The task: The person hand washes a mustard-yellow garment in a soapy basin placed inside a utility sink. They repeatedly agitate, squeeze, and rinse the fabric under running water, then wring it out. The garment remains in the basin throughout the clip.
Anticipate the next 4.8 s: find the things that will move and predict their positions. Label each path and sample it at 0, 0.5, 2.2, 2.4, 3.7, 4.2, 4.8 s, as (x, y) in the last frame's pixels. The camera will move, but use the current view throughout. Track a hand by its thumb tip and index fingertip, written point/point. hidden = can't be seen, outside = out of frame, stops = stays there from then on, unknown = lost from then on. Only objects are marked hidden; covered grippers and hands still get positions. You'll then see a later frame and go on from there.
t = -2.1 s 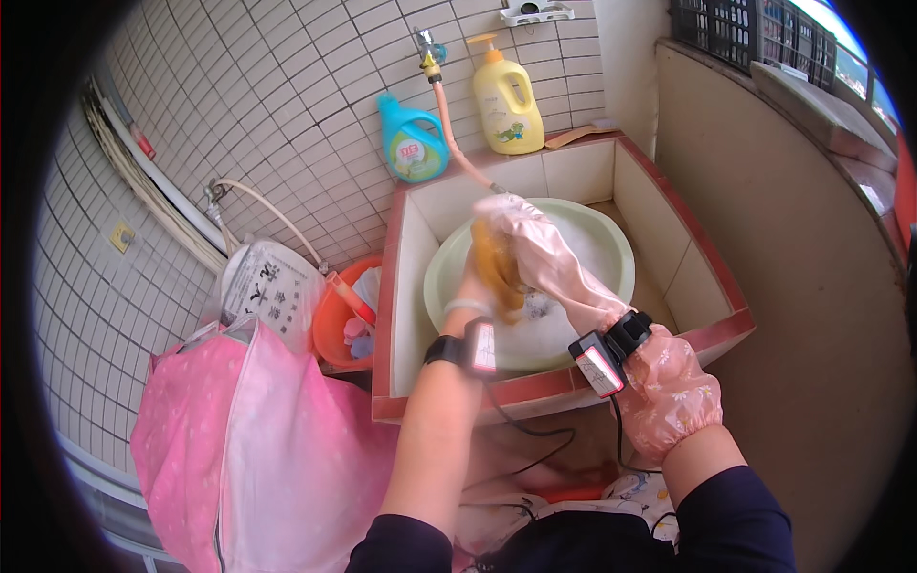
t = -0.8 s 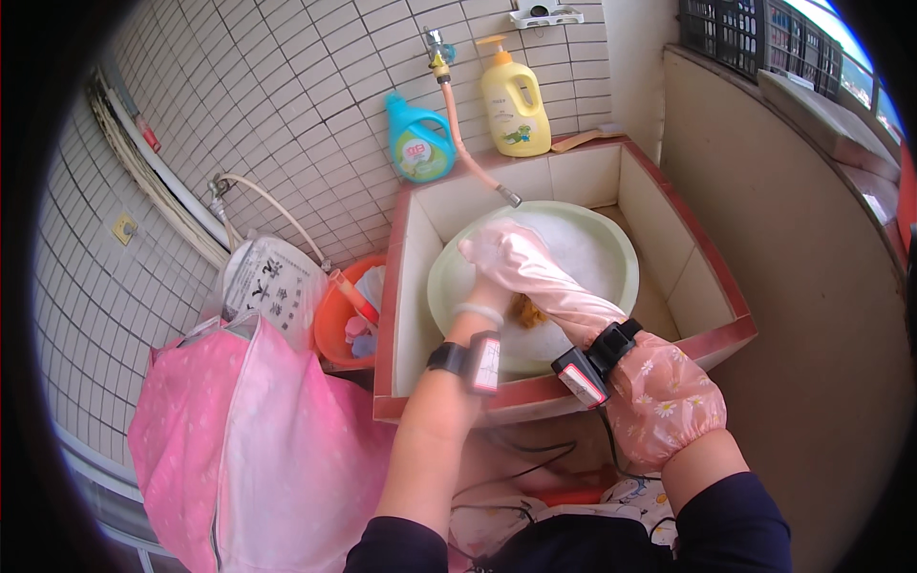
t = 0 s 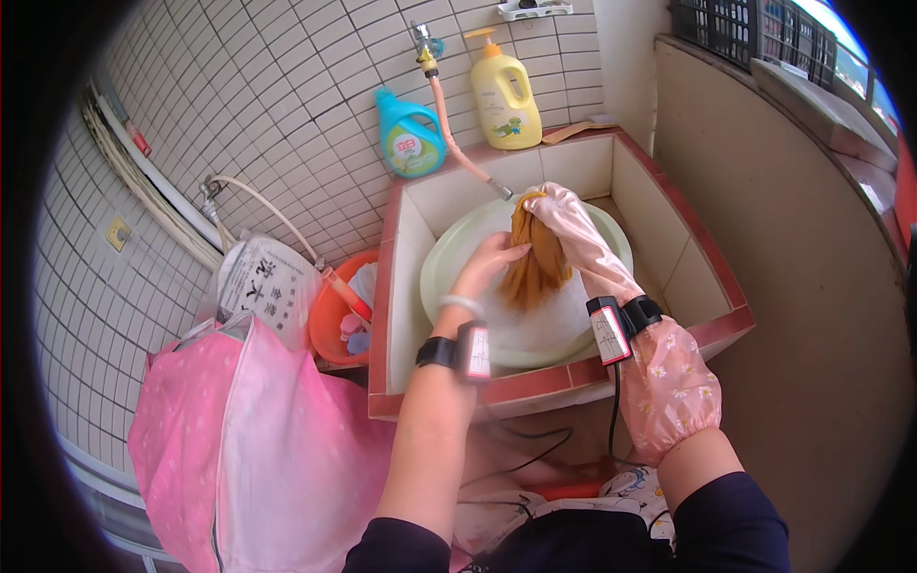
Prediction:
mustard-yellow garment: (537, 255) (553, 245) hidden (529, 275) (521, 290) (495, 251) (513, 263)
left hand: (527, 245)/(522, 240) (530, 268)/(517, 257) (514, 279)/(512, 290) (485, 245)/(499, 252) (507, 278)/(509, 279) (486, 235)/(503, 235) (487, 219)/(507, 218)
right hand: (534, 202)/(530, 209) (583, 176)/(577, 173) (542, 296)/(538, 286) (519, 259)/(510, 255) (538, 291)/(531, 279) (511, 218)/(490, 202) (500, 208)/(509, 219)

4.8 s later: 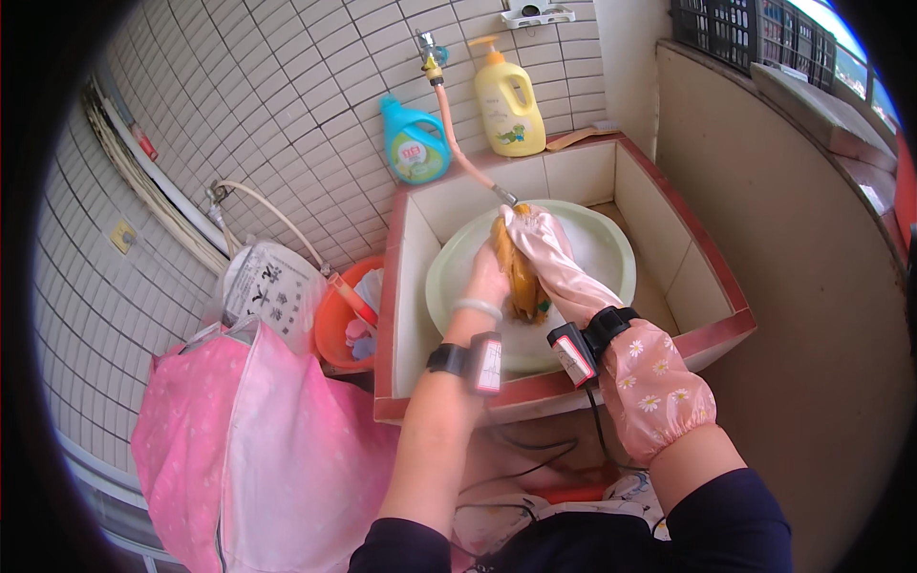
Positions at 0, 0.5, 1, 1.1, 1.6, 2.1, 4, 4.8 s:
mustard-yellow garment: (517, 269) (520, 266) (534, 254) (538, 253) (528, 249) (526, 289) (525, 302) (518, 288)
left hand: (491, 226)/(511, 225) (472, 230)/(467, 235) (502, 241)/(492, 245) (506, 246)/(498, 250) (474, 225)/(474, 234) (519, 304)/(514, 304) (501, 288)/(496, 289) (482, 230)/(501, 228)
right hand: (505, 215)/(513, 226) (536, 230)/(542, 235) (561, 210)/(567, 206) (569, 207)/(575, 206) (564, 205)/(569, 208) (554, 304)/(547, 292) (543, 290)/(542, 284) (492, 230)/(508, 224)

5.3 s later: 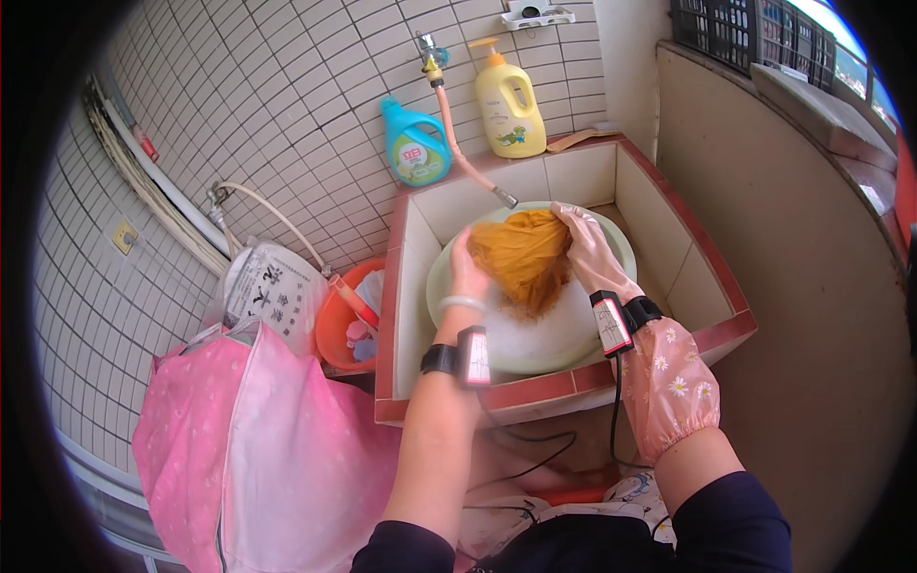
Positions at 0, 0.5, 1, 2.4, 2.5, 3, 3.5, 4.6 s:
mustard-yellow garment: (523, 258) (522, 266) (516, 272) (529, 273) (524, 280) (528, 303) (519, 250) (531, 285)
left hand: (464, 224)/(482, 220) (474, 243)/(467, 225) (481, 239)/(493, 234) (490, 257)/(482, 252) (488, 252)/(481, 247) (523, 309)/(521, 303) (492, 251)/(491, 249) (510, 261)/(511, 265)
right hand: (578, 243)/(558, 211) (539, 240)/(535, 233) (500, 243)/(497, 243) (567, 236)/(570, 230) (560, 253)/(564, 241) (544, 302)/(545, 294) (536, 222)/(526, 211) (538, 270)/(545, 261)

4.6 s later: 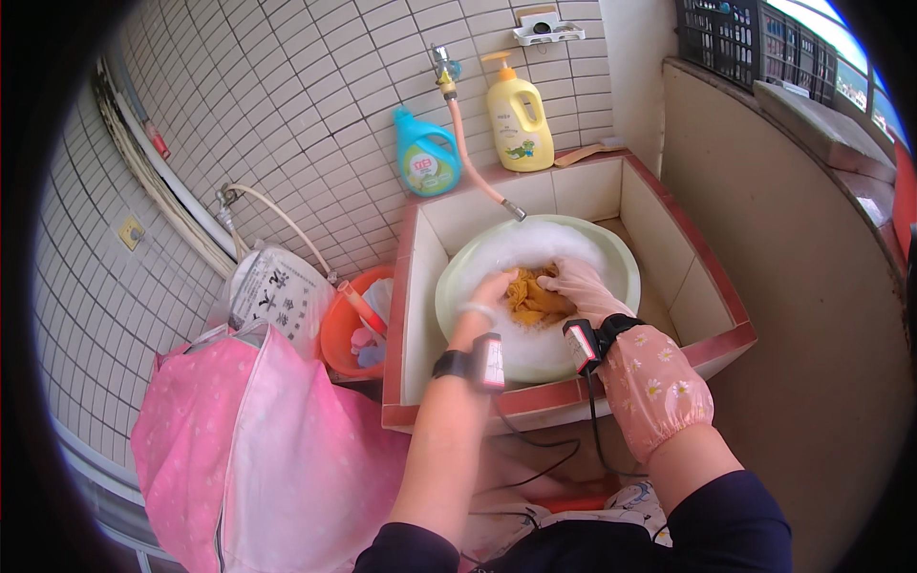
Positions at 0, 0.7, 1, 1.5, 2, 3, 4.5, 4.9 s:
mustard-yellow garment: (536, 297) (509, 261) (510, 289) (529, 280) (546, 274) (550, 257) (542, 258) (498, 284)
left hand: (516, 273)/(516, 277) (480, 254)/(497, 259) (481, 249)/(500, 251) (479, 240)/(481, 243) (531, 296)/(531, 276) (522, 287)/(510, 286) (481, 260)/(465, 254) (454, 253)/(474, 248)
right hand: (543, 281)/(551, 273) (526, 233)/(519, 235) (478, 265)/(499, 247) (551, 232)/(547, 242) (543, 239)/(535, 227) (576, 212)/(570, 207) (585, 208)/(581, 212) (525, 293)/(518, 303)

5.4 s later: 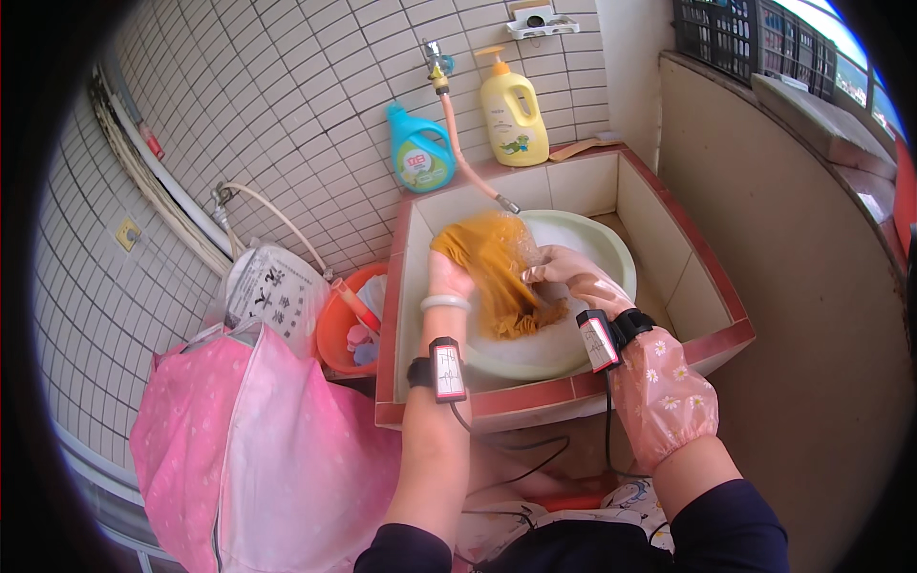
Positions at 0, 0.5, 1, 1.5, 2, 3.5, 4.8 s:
mustard-yellow garment: (499, 272) (520, 290) (520, 298) (514, 270) (531, 284) (511, 303) (542, 263)
left hand: (447, 227)/(468, 217) (464, 250)/(470, 244) (521, 333)/(520, 310) (486, 244)/(504, 247) (504, 235)/(515, 239) (485, 248)/(506, 249) (506, 284)/(482, 268)
right hand: (535, 273)/(529, 265) (554, 247)/(560, 245) (545, 308)/(543, 298) (512, 239)/(510, 244) (527, 230)/(534, 242) (474, 263)/(477, 254) (577, 205)/(580, 203)

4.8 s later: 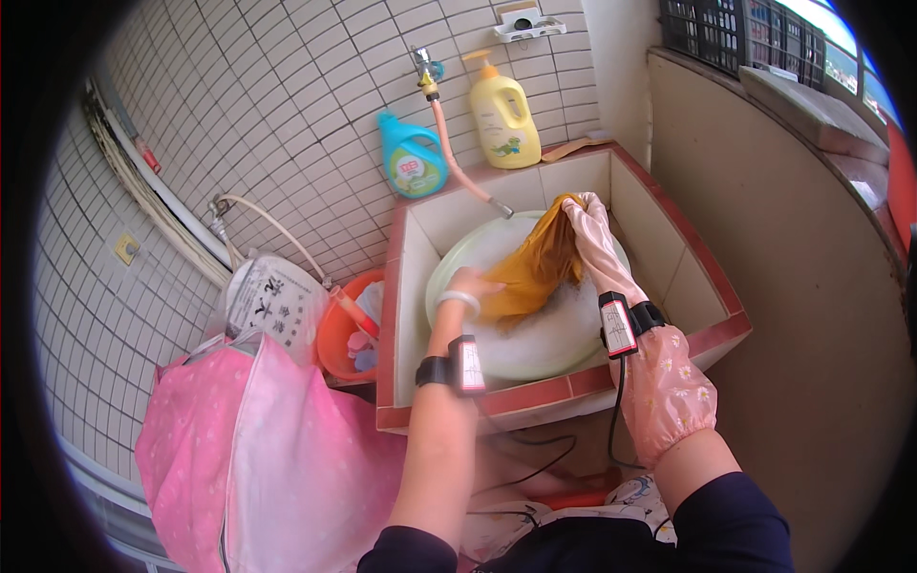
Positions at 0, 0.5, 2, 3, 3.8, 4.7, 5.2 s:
mustard-yellow garment: (537, 264) (501, 277) (519, 279) (526, 286) (491, 280) (531, 290) (528, 296)
left hand: (503, 286)/(479, 271) (473, 241)/(490, 236) (473, 240)/(479, 236) (494, 229)/(519, 241) (422, 244)/(428, 238) (517, 239)/(532, 245) (537, 264)/(516, 249)
right hand: (570, 204)/(573, 202) (477, 255)/(487, 244) (516, 253)/(534, 234) (522, 219)/(528, 243) (545, 263)/(533, 251) (525, 228)/(537, 238) (524, 224)/(510, 219)

